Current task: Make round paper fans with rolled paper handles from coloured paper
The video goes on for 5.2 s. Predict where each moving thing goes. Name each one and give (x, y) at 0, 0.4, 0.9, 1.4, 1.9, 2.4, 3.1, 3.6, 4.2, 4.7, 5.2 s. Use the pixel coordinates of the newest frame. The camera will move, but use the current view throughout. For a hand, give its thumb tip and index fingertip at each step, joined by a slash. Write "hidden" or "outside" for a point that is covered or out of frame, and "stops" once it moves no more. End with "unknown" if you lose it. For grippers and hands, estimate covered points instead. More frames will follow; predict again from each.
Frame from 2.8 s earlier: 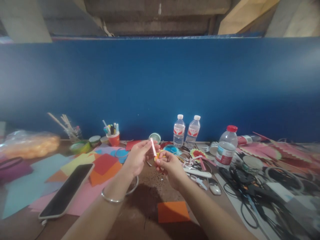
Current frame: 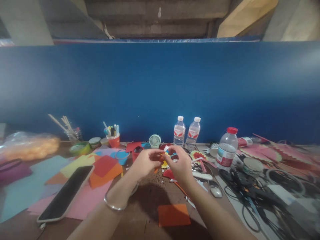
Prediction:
orange paper handle strip: (159, 164) (160, 168) (158, 167) (160, 167) (160, 163) (158, 155) (160, 155) (160, 155) (160, 155) (156, 154) (159, 156)
left hand: (164, 163)/(166, 153) (165, 158)/(167, 155) (163, 158)/(166, 153) (162, 157)/(166, 152) (161, 152)/(162, 150) (156, 146)/(159, 146) (158, 147)/(161, 147) (157, 147)/(160, 148) (156, 147)/(158, 147) (150, 143)/(153, 143) (152, 143)/(157, 142)
right hand: (166, 154)/(166, 151) (167, 154)/(164, 155) (166, 156)/(163, 156) (166, 158)/(161, 155) (168, 157)/(160, 152) (159, 159)/(158, 162) (161, 156)/(160, 161) (162, 157)/(161, 160) (161, 155)/(162, 161) (163, 156)/(164, 158) (159, 159)/(157, 167)

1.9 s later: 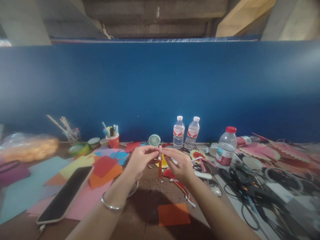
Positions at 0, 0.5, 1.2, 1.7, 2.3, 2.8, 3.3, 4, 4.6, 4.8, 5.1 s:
orange paper handle strip: (160, 163) (158, 155) (160, 155) (159, 155) (160, 155) (156, 154) (159, 156) (161, 153) (159, 154) stops
left hand: (161, 152)/(162, 150) (155, 146)/(159, 146) (158, 147)/(160, 147) (157, 147)/(160, 148) (155, 147)/(158, 147) (150, 143)/(152, 143) (152, 143)/(156, 142) (157, 149)/(160, 151) (154, 151)/(157, 153) (154, 152)/(156, 154) (154, 153)/(156, 156)
right hand: (167, 157)/(160, 152) (159, 159)/(158, 162) (160, 156)/(160, 161) (162, 156)/(161, 160) (161, 155)/(161, 161) (163, 155)/(164, 158) (159, 159)/(157, 167) (161, 155)/(158, 160) (161, 157)/(159, 163) (160, 157)/(159, 163) (163, 158)/(162, 153)

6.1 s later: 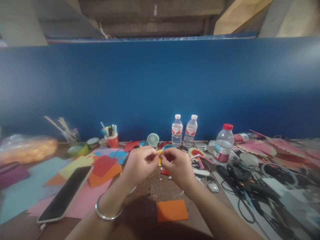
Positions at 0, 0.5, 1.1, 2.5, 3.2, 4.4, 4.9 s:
orange paper handle strip: (160, 155) (160, 156) (158, 154) (180, 153) (184, 160) (183, 160) (194, 159)
red-orange pleated paper fan: (165, 172) (165, 172) (165, 172) hidden (180, 180) (170, 168) (170, 170)
left hand: (156, 156)/(158, 162) (153, 152)/(155, 155) (146, 145)/(147, 146) unknown
right hand: (163, 157)/(160, 159) (169, 151)/(169, 153) (176, 144)/(176, 147) (180, 157)/(182, 149) (187, 163)/(185, 160) (178, 170)/(185, 159) (185, 164)/(192, 156)

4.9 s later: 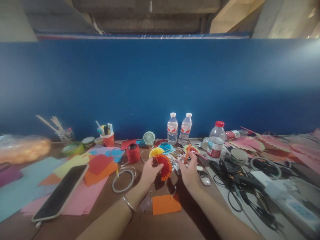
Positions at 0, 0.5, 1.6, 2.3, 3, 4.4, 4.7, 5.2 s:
orange paper handle strip: (187, 155) (176, 156) (179, 153) (166, 164) stops
left hand: (163, 164)/(161, 158) (162, 160)/(161, 157) (161, 161)/(163, 160) (164, 164)/(165, 162) (165, 165)/(166, 163) (162, 160)/(163, 156) stops
right hand: (179, 160)/(186, 152) (167, 168)/(175, 155) (178, 157)/(179, 151) (168, 165)/(170, 169) (167, 166)/(170, 170) (169, 167)/(168, 169) stops

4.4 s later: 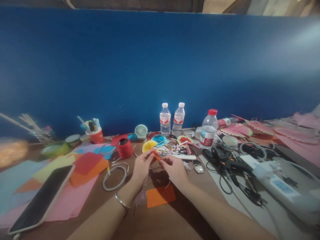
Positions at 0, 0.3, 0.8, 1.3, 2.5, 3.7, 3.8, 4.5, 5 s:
left hand: (154, 155)/(156, 150) (153, 154)/(155, 150) (154, 155)/(156, 151) (154, 155)/(156, 151) (157, 158)/(155, 150) (157, 158)/(157, 154) (158, 158)/(157, 155) (158, 159)/(159, 155) (155, 155)/(158, 152)

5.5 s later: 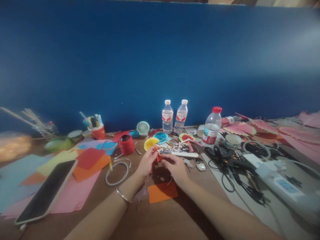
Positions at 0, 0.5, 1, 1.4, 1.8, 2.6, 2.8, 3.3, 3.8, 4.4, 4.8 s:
orange paper handle strip: (159, 155) (159, 153) (160, 154) (158, 156) (158, 155) (160, 153) (161, 156) (162, 159) (161, 159) (161, 156) (166, 150)
red-orange pleated paper fan: (158, 158) (158, 156) (158, 158) (157, 159) (157, 157) (159, 155) (160, 158) (160, 161) (159, 159) (160, 158) (161, 152)
left hand: (158, 152)/(161, 149) (157, 150)/(160, 147) (160, 152)/(162, 148) (158, 151)/(161, 152) (159, 151)/(162, 150) (160, 156)/(160, 151) (162, 158)/(164, 155) (162, 160)/(167, 156) (161, 159)/(162, 155) (158, 155)/(159, 148) (159, 156)/(157, 148)
right hand: (163, 160)/(160, 155) (163, 160)/(162, 156) (163, 161)/(163, 157) (160, 162)/(160, 159) (161, 161)/(160, 158) (163, 158)/(161, 157) (162, 160)/(162, 158) (160, 164)/(157, 158) (162, 163)/(159, 159) (161, 162)/(160, 155) (168, 153)/(165, 153)

